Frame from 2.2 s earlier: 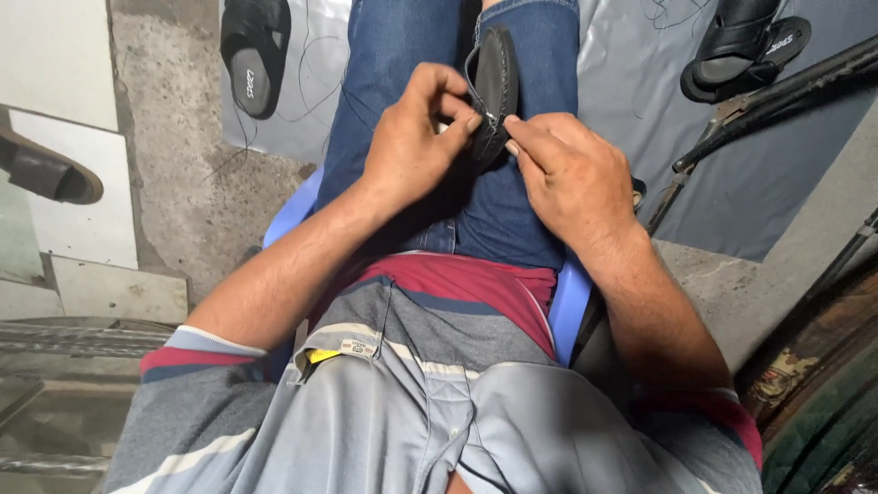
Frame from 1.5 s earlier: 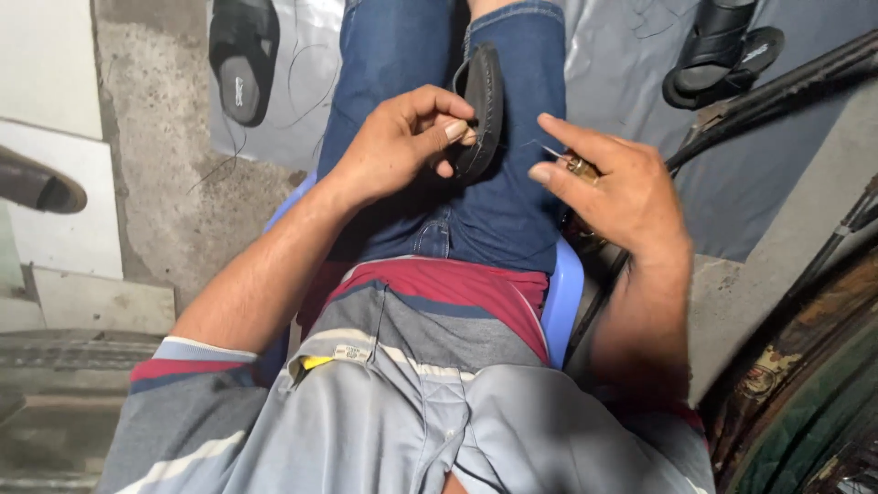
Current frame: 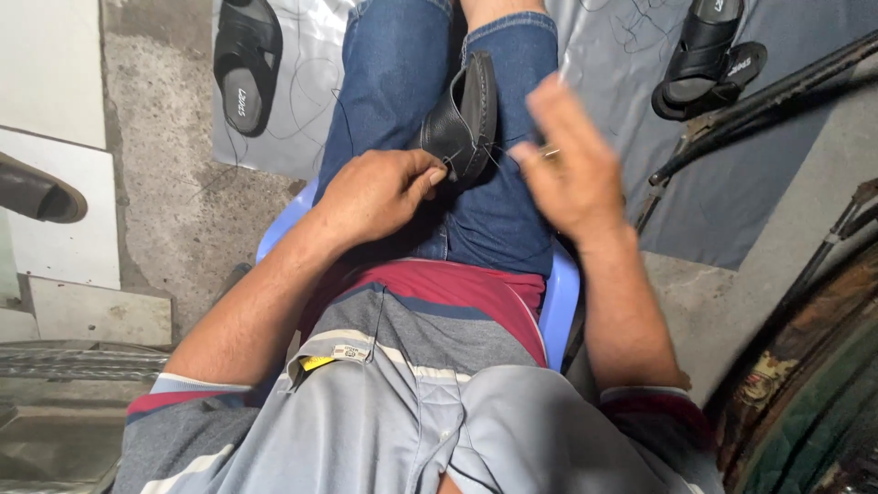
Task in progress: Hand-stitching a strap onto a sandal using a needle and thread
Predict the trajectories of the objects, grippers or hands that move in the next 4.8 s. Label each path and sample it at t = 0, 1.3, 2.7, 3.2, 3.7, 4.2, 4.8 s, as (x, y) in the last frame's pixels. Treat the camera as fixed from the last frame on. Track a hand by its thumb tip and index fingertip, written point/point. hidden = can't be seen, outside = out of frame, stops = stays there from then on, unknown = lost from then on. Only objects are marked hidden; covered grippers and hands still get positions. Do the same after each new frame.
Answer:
black sandal with stitched sole edge: (468, 121) (475, 106) (480, 105) (486, 102) (482, 114) (491, 112) (483, 116)
brass-handled stitching awl: (551, 152) (516, 161) hidden hidden hidden hidden (556, 149)
thin dark sewing thread: (494, 155) hidden (371, 150) (372, 144) (468, 150) (483, 146) (502, 142)
left hand: (441, 174)/(440, 182) (483, 177)/(495, 152) (489, 151)/(485, 144) (500, 146)/(501, 136) (439, 161)/(435, 151) (473, 144)/(481, 116) (464, 132)/(475, 107)
right hand: (518, 147)/(536, 96) (484, 158)/(485, 153) (535, 155)/(506, 129) (543, 141)/(517, 127) (523, 144)/(508, 137) (518, 151)/(507, 135) (513, 148)/(515, 130)

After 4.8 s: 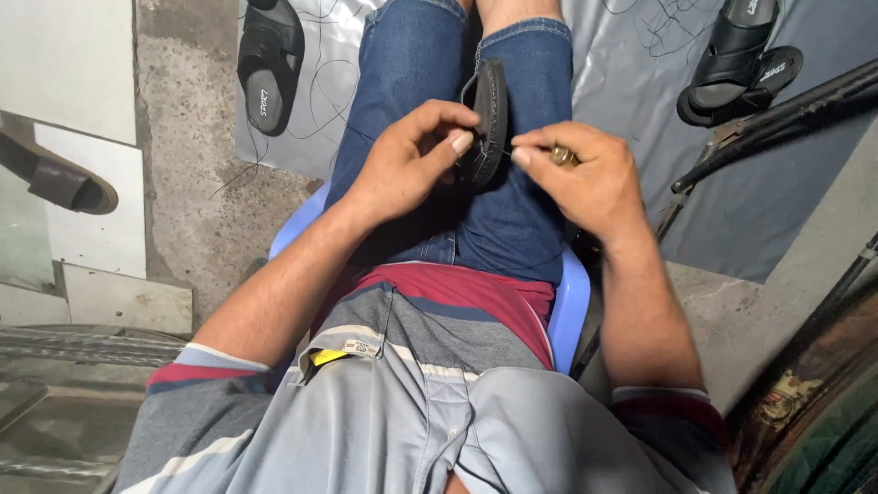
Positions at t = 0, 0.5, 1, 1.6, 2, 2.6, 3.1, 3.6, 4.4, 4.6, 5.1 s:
black sandal with stitched sole edge: (486, 123) (481, 117) (475, 125) (472, 133) (481, 123) (484, 116) (459, 139) (475, 115) (486, 107) (486, 104) (481, 126)
brass-handled stitching awl: (560, 156) (511, 161) (522, 157) (534, 152) (535, 158) (526, 160) (494, 145) hidden hidden hidden hidden
thin dark sewing thread: (505, 150) (453, 154) (478, 145) (510, 134) (503, 140) hidden hidden (478, 148) (385, 138) (383, 136) (478, 166)
left hand: (465, 139)/(477, 114) (456, 180)/(459, 131) (449, 139)/(458, 124) (440, 193)/(444, 200) (481, 181)/(473, 130) (474, 174)/(483, 169) (392, 134)/(407, 95) (478, 155)/(476, 141) (501, 150)/(505, 142) (499, 148)/(501, 138) (449, 173)/(455, 169)
right hand: (516, 155)/(518, 137) (484, 159)/(472, 151) (584, 104)/(578, 88) (509, 142)/(509, 134) (514, 149)/(511, 145) (483, 167)/(485, 156) (526, 159)/(496, 140) (529, 157)/(502, 142) (544, 150)/(520, 134) (532, 145)/(515, 132) (522, 158)/(504, 144)

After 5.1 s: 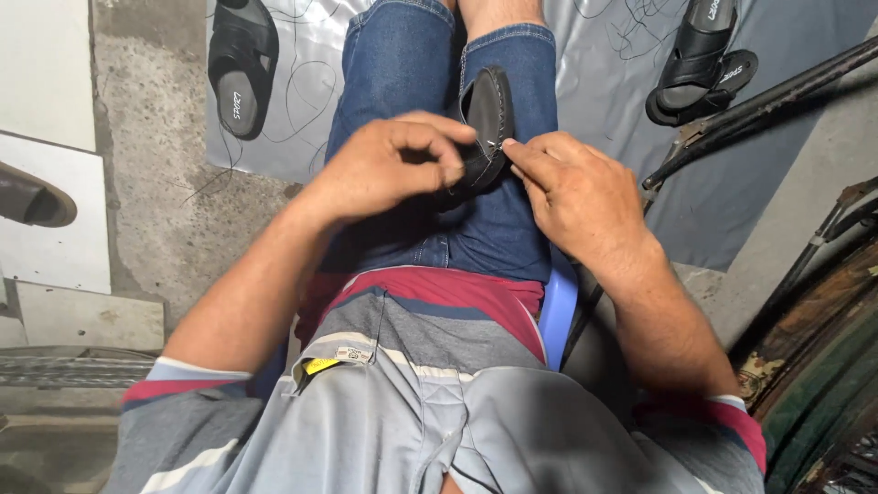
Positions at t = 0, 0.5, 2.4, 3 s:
black sandal with stitched sole edge: (483, 130) (489, 120) (466, 143) (464, 141)
thin dark sewing thread: (480, 170) hidden hidden (498, 143)
left hand: (452, 177)/(457, 173) (482, 151)/(504, 123) (439, 158)/(447, 152) (439, 194)/(447, 193)

